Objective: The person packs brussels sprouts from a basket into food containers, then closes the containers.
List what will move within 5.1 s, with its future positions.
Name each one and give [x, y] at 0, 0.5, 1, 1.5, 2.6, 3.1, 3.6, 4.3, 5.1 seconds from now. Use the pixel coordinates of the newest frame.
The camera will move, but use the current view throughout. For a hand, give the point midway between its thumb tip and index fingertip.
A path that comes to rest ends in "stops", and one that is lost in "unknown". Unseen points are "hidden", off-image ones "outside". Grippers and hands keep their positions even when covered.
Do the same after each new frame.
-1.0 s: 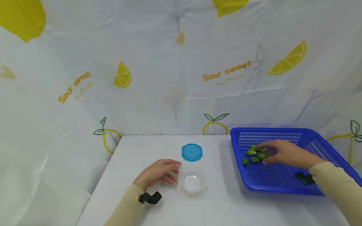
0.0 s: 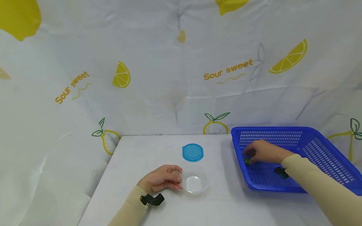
green brussels sprout: [247, 161] [247, 160] [247, 159] [256, 155] [204, 166] [193, 177] [191, 181] [190, 183] [192, 187]
right hand: [251, 161] [249, 162] [250, 161] [260, 158] [206, 167] [195, 178] [193, 183] [193, 185] [199, 178]

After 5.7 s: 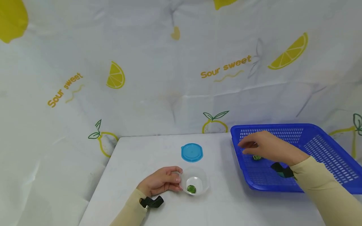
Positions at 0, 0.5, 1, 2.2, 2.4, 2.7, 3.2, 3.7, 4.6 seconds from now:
green brussels sprout: [263, 146] [263, 146] [263, 146] [265, 144] [266, 144] [257, 144] [224, 148] [198, 165] [192, 177]
right hand: [244, 151] [269, 144] [270, 145] [271, 145] [271, 145] [261, 145] [228, 150] [202, 166] [196, 179]

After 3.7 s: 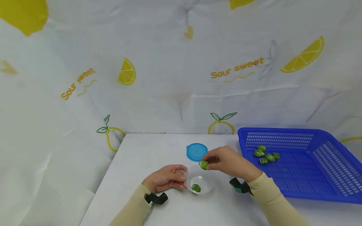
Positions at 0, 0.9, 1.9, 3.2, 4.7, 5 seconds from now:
green brussels sprout: [204, 165] [197, 176] [199, 177] stops
right hand: [208, 166] [201, 179] [202, 176] [283, 154] [275, 158] [276, 158]

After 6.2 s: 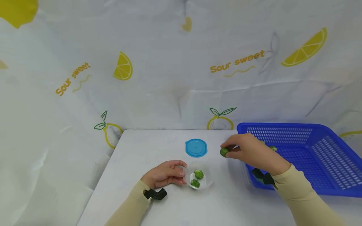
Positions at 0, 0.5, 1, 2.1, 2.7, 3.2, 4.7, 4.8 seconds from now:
green brussels sprout: [224, 152] [201, 164] [193, 170] [192, 175] stops
right hand: [228, 154] [204, 164] [197, 171] [222, 161] [273, 148] [277, 148] [275, 154] [274, 154]

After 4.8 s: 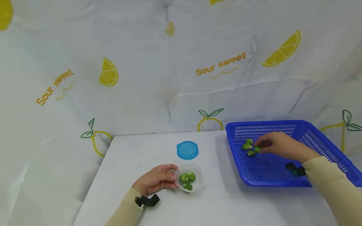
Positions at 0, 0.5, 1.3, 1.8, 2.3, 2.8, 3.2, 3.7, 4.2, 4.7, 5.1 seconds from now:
green brussels sprout: [257, 149] [239, 149] [197, 167] [194, 174] [194, 176] [194, 177] [195, 185] stops
right hand: [261, 151] [243, 150] [201, 168] [197, 176] [198, 178] [198, 179] [198, 180] [204, 172] [246, 142] [254, 142] [255, 141]

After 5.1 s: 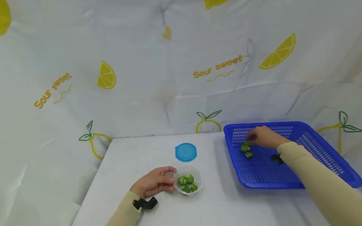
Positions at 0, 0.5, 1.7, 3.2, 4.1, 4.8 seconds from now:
green brussels sprout: [247, 143] [248, 144] [255, 144] [200, 158] [186, 181] [189, 186]
right hand: [253, 143] [253, 144] [259, 145] [205, 158] [192, 184] [192, 188]

